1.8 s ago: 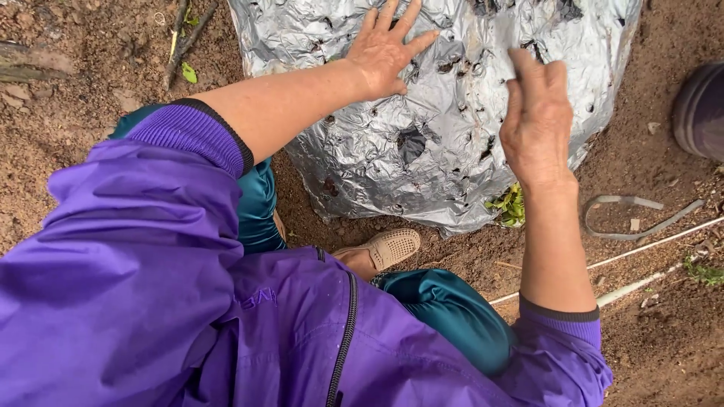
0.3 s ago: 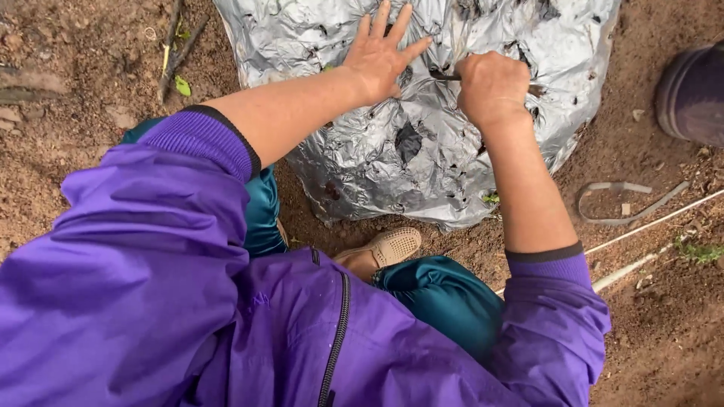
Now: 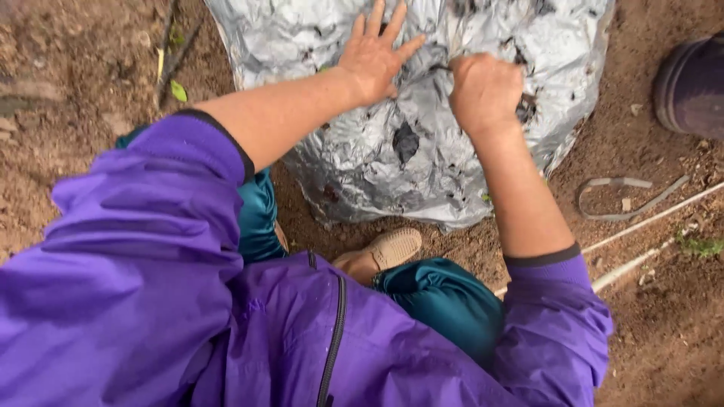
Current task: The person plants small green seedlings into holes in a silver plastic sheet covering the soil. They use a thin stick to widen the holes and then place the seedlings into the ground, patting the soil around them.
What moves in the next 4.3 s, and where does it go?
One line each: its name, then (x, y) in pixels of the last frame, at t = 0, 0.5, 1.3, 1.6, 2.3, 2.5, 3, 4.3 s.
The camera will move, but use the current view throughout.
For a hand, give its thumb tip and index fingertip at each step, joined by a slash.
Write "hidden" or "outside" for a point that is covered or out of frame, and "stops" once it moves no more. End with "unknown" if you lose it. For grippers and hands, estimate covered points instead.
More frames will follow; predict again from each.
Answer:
thin wooden stick: (481, 83) (482, 81) (485, 95) (465, 112) (471, 74) (499, 82) (511, 99) (525, 148)
left hand: (392, 98)/(426, 37) (395, 95)/(423, 36) (400, 95)/(426, 37) (402, 98)/(427, 40) (402, 98)/(427, 39) (403, 98)/(429, 38) (419, 150)/(444, 101) (429, 111)/(445, 82)
right hand: (469, 80)/(473, 91) (485, 85)/(466, 78) (487, 103)/(474, 88) (454, 119)/(456, 101) (445, 77)/(457, 77) (499, 83)/(488, 80) (510, 132)/(515, 107) (534, 223)/(540, 224)

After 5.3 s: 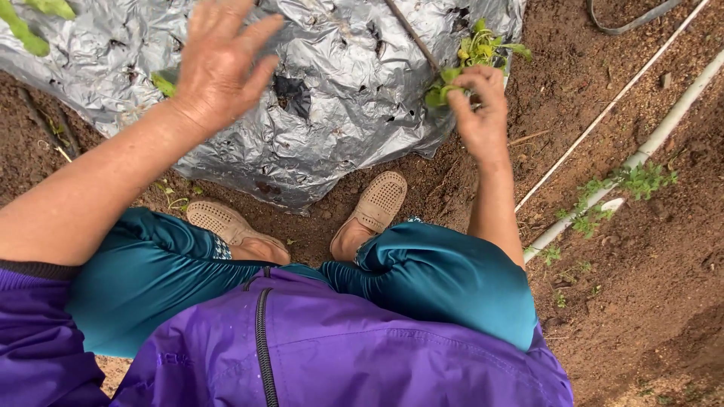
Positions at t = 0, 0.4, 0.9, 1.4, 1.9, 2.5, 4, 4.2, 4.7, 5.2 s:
thin wooden stick: (412, 34) (412, 34) (412, 34) (412, 34) (412, 34) (412, 34) outside outside outside outside
bunch of green seedlings: (483, 50) (483, 50) (484, 62) (462, 90) stops
small green seedling: (447, 85) (427, 66) (391, 54) (390, 32) outside outside outside stops
left hand: (276, 62)/(282, 21) (424, 96)/(415, 105) (393, 82)/(397, 85) (362, 73)/(364, 75) (248, 37)/outside (242, 32)/outside outside outside outside outside
right hand: (450, 93)/(451, 92) (435, 82)/(431, 77) (470, 77)/(473, 60) (366, 64)/(367, 54) outside (257, 6)/outside outside outside outside outside

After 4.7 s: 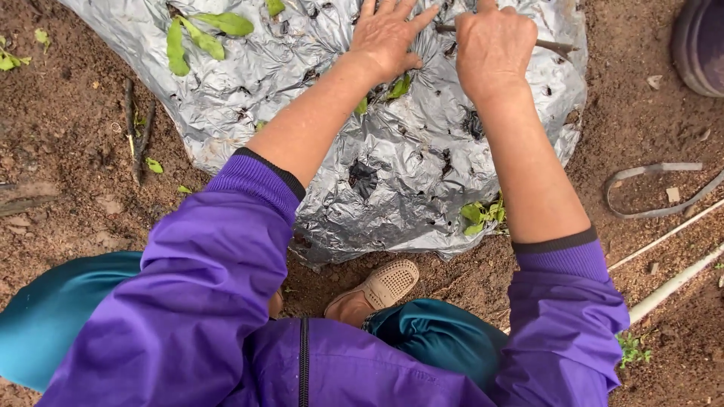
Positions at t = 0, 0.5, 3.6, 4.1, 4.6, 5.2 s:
thin wooden stick: (506, 40) (494, 16) hidden hidden hidden hidden
small green seedling: hidden hidden (568, 166) (482, 110) (481, 18) (445, 11)
left hand: (422, 62)/(435, 4) (419, 61)/(438, 7) (532, 148)/(537, 100) (476, 117)/(466, 121) (421, 42)/(433, 22) (417, 57)/(431, 13)
right hand: (471, 45)/(470, 44) (447, 39)/(443, 27) (585, 174)/(588, 169) (487, 110)/(482, 102) (493, 22)/(496, 27) (452, 21)/(454, 18)

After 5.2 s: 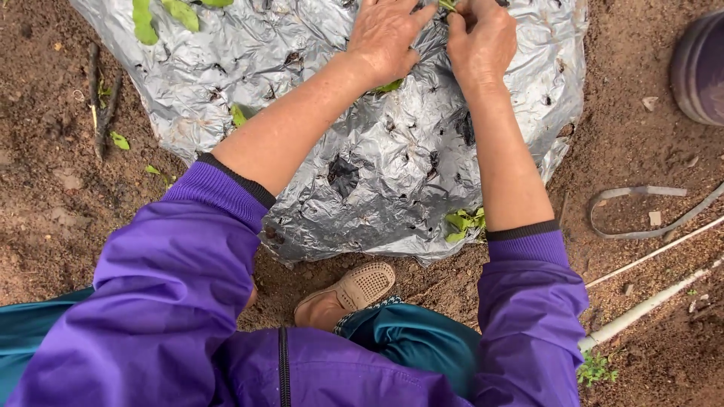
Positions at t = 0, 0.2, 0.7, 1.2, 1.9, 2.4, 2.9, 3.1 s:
thin wooden stick: hidden hidden hidden hidden (614, 250) (614, 250) (614, 250) (578, 227)
bunch of green seedlings: (467, 224) (467, 224) (467, 224) (467, 224) (542, 233) (544, 225) (507, 215) (507, 215)
small green seedling: hidden hidden hidden hidden (548, 234) (515, 228) (448, 173) (446, 168)
left hand: (415, 53)/(434, 7) (411, 47)/(429, 16) (423, 46)/(435, 29) unknown
right hand: (456, 17)/(457, 15) (443, 24)/(449, 23) (449, 33)/(456, 39) unknown

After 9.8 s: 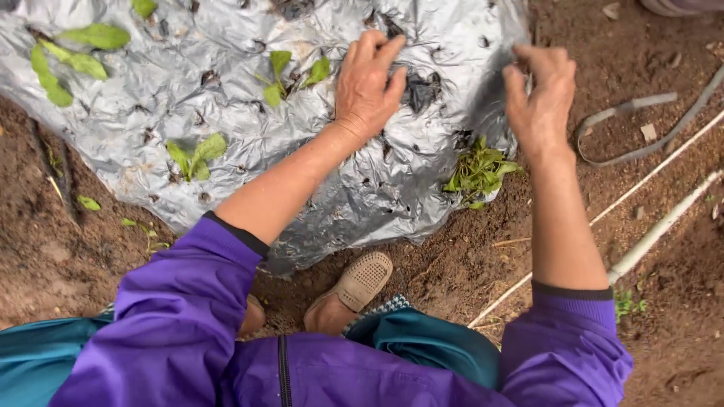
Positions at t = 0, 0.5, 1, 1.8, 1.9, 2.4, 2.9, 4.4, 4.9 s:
thin wooden stick: hidden (545, 90) (545, 90) (545, 90) (545, 90) (545, 90) (545, 90) (528, 14) (524, 111)
small green seedling: hidden hidden hidden (495, 188) (487, 184) (438, 167) (423, 186) stops
right hand: (513, 68)/(516, 51) (510, 180)/(511, 170) (505, 194)/(516, 187) (502, 206)/(497, 203) (501, 200)/(500, 195) (444, 191)/(458, 162) (525, 134)/(526, 124) (584, 11)/(573, 2) unknown

